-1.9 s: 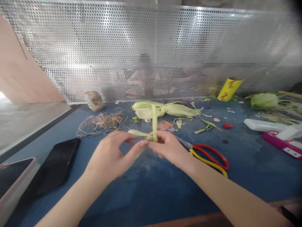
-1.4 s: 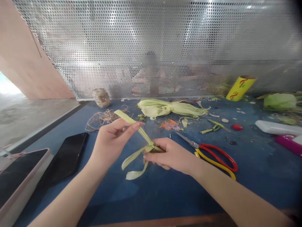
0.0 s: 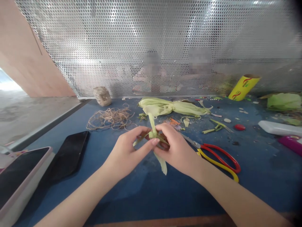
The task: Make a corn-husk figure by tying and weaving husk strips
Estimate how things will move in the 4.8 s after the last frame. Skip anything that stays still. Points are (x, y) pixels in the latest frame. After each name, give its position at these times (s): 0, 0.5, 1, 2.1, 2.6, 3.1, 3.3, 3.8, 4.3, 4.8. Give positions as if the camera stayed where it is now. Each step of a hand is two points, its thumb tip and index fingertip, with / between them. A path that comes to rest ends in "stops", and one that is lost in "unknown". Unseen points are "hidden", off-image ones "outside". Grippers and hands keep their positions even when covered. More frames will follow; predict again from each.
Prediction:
knotted corn-husk strips: (153, 134) (150, 135) (148, 134) (158, 134) (161, 129) (162, 129) (157, 131) (161, 129) (154, 136) (156, 141)
left hand: (155, 141)/(153, 135) (155, 139)/(154, 133) (155, 138)/(153, 135) (147, 138)/(146, 141) (155, 140)/(152, 137) (150, 143)/(151, 138) (151, 143)/(159, 127) (153, 145)/(149, 117) (156, 141)/(145, 112) (154, 146)/(137, 104)
right hand: (153, 146)/(152, 138) (153, 150)/(158, 125) (155, 147)/(160, 121) (155, 138)/(157, 137) (156, 134)/(157, 136) (158, 132)/(159, 135) (156, 136)/(154, 134) (161, 130)/(153, 130) (155, 136)/(148, 137) (152, 148)/(151, 140)

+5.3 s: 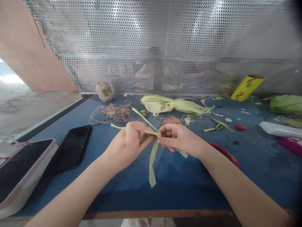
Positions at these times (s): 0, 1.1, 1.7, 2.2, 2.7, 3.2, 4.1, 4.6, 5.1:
left hand: (152, 136)/(150, 137) (151, 142)/(167, 131) (149, 143)/(166, 127) (154, 143)/(165, 139) (147, 141)/(161, 132) (154, 133)/(159, 123) (157, 128)/(161, 126) (154, 126)/(157, 117) (163, 135)/(163, 117)
right hand: (155, 144)/(160, 140) (157, 141)/(162, 147) (158, 145)/(162, 159) (157, 140)/(159, 152) (160, 137)/(162, 148) (154, 144)/(158, 151) (160, 127)/(158, 129) (166, 124)/(169, 129) (160, 130)/(165, 130)

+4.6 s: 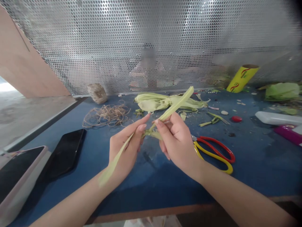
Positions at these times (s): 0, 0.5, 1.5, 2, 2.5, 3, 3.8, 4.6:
knotted corn-husk strips: (150, 132) (150, 130) (150, 135) (148, 138) (148, 135) (155, 131) (145, 123) (147, 123)
left hand: (143, 126)/(147, 116) (154, 134)/(153, 116) (145, 128)/(152, 123) (143, 130)/(131, 109) unknown
right hand: (156, 123)/(160, 128) (149, 130)/(155, 130) (158, 120)/(161, 127) (142, 143)/(149, 136) (145, 139)/(152, 139) (157, 121)/(152, 126) (153, 137)/(141, 133) (151, 137)/(144, 133)

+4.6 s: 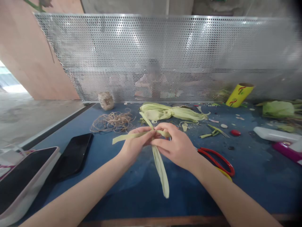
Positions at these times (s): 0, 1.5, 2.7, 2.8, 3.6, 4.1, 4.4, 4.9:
knotted corn-husk strips: (154, 131) (148, 141) (154, 146) (156, 148) (155, 150) stops
left hand: (158, 132)/(157, 132) (155, 144)/(153, 142) (162, 154)/(161, 155) (160, 152)/(160, 155) (159, 160)/(159, 161) (159, 162)/(158, 164) (158, 161)/(159, 162) (160, 160)/(157, 161)
right hand: (156, 144)/(151, 140) (159, 147)/(149, 143) (156, 145)/(150, 138) (160, 143)/(152, 135) (157, 148)/(145, 147) (152, 151)/(150, 150) (152, 151)/(150, 148) (155, 147)/(152, 150)

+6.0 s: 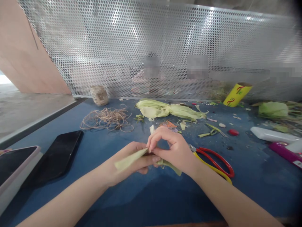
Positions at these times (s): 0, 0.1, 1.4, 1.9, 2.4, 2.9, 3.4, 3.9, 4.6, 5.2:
knotted corn-husk strips: (153, 155) (153, 155) (154, 151) (155, 154) (154, 157) (157, 157) (156, 154) (157, 153) (156, 148) (158, 144)
left hand: (162, 161)/(157, 165) (161, 159)/(158, 163) (159, 148)/(151, 157) (155, 154)/(152, 163) (151, 162)/(154, 164) (152, 167)/(164, 163) (156, 161)/(159, 161) (158, 158)/(159, 157) (151, 154)/(157, 147) (153, 150)/(154, 148)
right hand: (151, 148)/(149, 149) (152, 147)/(147, 143) (152, 143)/(149, 144) (160, 145)/(147, 151) (154, 151)/(154, 152) (158, 155)/(158, 158) (160, 154)/(160, 159) (160, 153)/(162, 159) (160, 126)/(158, 132) (160, 132)/(160, 143)

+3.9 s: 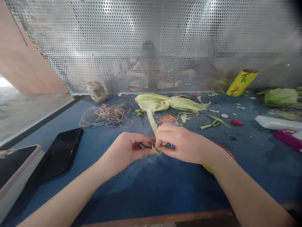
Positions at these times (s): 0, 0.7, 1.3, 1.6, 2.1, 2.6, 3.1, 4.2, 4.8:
knotted corn-husk strips: (156, 147) (154, 142) (156, 138) (158, 132) (151, 133) (161, 128) (158, 126) (151, 128) (154, 125)
left hand: (157, 152)/(158, 151) (149, 149)/(156, 141) (151, 145)/(153, 143) (146, 141)/(149, 138) (148, 135)/(149, 141) (147, 133)/(136, 129) (133, 120)/(130, 122) (153, 146)/(145, 150) (149, 142)/(147, 147)
right hand: (159, 147)/(161, 153) (158, 120)/(157, 126) (158, 126)/(159, 137) (163, 120)/(165, 131) (153, 134)/(153, 139) (153, 129)/(153, 132) (152, 129)/(153, 129) (148, 131)/(148, 132) (153, 126)/(155, 127)

